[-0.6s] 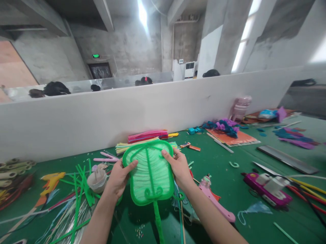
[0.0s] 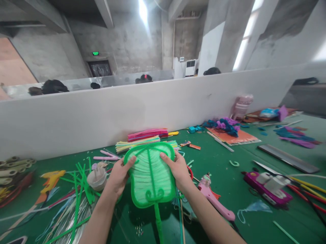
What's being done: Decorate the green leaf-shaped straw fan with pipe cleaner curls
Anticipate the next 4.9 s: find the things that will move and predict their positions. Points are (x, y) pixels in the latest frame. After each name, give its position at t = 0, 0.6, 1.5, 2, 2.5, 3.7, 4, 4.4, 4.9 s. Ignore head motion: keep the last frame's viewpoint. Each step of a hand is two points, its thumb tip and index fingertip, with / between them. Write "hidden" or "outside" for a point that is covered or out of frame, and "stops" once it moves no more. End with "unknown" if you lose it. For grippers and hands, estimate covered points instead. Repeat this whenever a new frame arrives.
green leaf-shaped straw fan: (152, 174) (152, 180) (148, 206) stops
pink hot glue gun: (212, 198) (212, 198) (209, 194) (209, 194) (209, 193) (159, 195) (158, 198) (158, 178) (157, 180)
green pipe cleaner curl: (160, 194) (161, 200) (159, 220) stops
left hand: (137, 157)/(137, 156) (134, 165)/(128, 154) (135, 192)/(134, 195) (134, 193)/(136, 193) (133, 193)/(136, 193) (131, 192)/(132, 191) (133, 192)/(136, 192) (133, 193)/(138, 192) (132, 193)/(135, 192)
right hand: (161, 153)/(162, 148) (160, 158)/(162, 155) (213, 203)/(217, 196) (213, 205)/(215, 196) (213, 206)/(215, 197) (158, 194)/(159, 195) (155, 197)/(158, 197) (152, 185)/(160, 190) (151, 189)/(158, 191)

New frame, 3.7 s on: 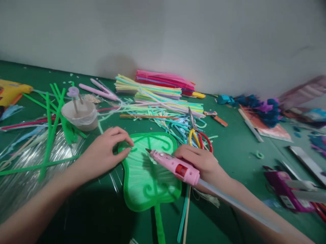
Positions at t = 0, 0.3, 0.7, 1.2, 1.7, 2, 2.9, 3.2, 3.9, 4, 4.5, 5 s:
pink hot glue gun: (178, 168) (170, 168) (179, 145) (175, 147) (173, 146) (174, 146) (173, 146) (189, 148) (218, 183) (224, 189) (229, 199) (249, 218)
green pipe cleaner curl: (163, 189) (163, 189) (163, 189) (163, 189) (163, 189) (163, 189) (163, 189) (163, 189) (163, 189) (163, 189) (163, 190) (155, 168)
left hand: (131, 148)/(132, 147) (133, 149)/(137, 148) (134, 149)/(139, 149) (132, 149)/(136, 148) (134, 147)/(134, 149) (132, 148)/(136, 150) (132, 148)/(135, 149) (130, 162)/(139, 159) (153, 200)/(158, 196) (155, 199)/(160, 196) (154, 197)/(155, 200) (155, 179)/(148, 173)
right hand: (176, 167)/(175, 166) (167, 166)/(170, 166) (168, 150)/(177, 159) (166, 156)/(172, 159) (162, 155)/(169, 158) (163, 154)/(169, 158) (162, 156)/(168, 160) (179, 160)/(185, 160) (203, 191)/(210, 203) (205, 196)/(212, 207) (208, 203)/(217, 216) (212, 211)/(216, 219)

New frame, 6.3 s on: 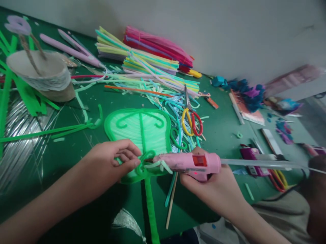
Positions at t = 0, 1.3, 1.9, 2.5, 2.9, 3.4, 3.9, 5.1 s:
pink hot glue gun: (193, 165) (189, 163) (190, 163) (191, 160) (193, 158) (194, 155) (198, 154) (200, 160)
right hand: (187, 172)/(194, 173) (184, 170)/(192, 171) (186, 171)/(193, 172) (186, 168)/(193, 170) (188, 166)/(196, 171) (190, 163)/(195, 169) (192, 162)/(200, 171) (195, 168)/(203, 177)

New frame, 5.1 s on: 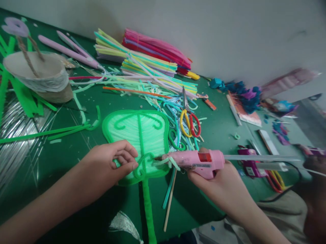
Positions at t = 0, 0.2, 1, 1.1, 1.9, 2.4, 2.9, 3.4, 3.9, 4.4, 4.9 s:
pink hot glue gun: (198, 161) (197, 163) (201, 161) (204, 162) (191, 172) (190, 171) (190, 172) (190, 178) (188, 174) (185, 175) (187, 177)
right hand: (193, 170)/(200, 179) (194, 171)/(201, 180) (195, 170)/(204, 179) (196, 170)/(204, 177) (186, 179)/(193, 184) (185, 176)/(193, 183) (186, 179)/(192, 185) (188, 183)/(194, 191) (181, 181)/(187, 185) (180, 180)/(187, 185) (182, 182)/(189, 189)

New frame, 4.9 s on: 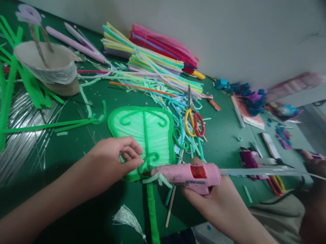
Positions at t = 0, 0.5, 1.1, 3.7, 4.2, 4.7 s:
pink hot glue gun: (191, 176) (195, 177) (247, 164) (216, 152) stops
green pipe cleaner curl: (152, 157) (152, 156) (154, 157) (157, 158) (157, 158) (160, 161)
right hand: (187, 180)/(194, 187) (190, 182)/(199, 189) (217, 163)/(220, 161) (159, 170)/(159, 175) (159, 172)/(158, 174) (173, 173)/(165, 173)

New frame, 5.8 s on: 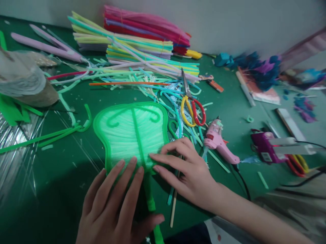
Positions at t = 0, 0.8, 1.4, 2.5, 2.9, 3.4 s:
left hand: (158, 209)/(143, 171) (159, 225)/(144, 177) (160, 229)/(143, 181) (162, 234)/(143, 180) (163, 232)/(145, 180) (132, 182)/(129, 166)
right hand: (159, 166)/(151, 157) (159, 180)/(150, 167) (168, 172)/(158, 160) (139, 164)/(137, 165) (142, 161)/(137, 166) (156, 154)/(154, 155)

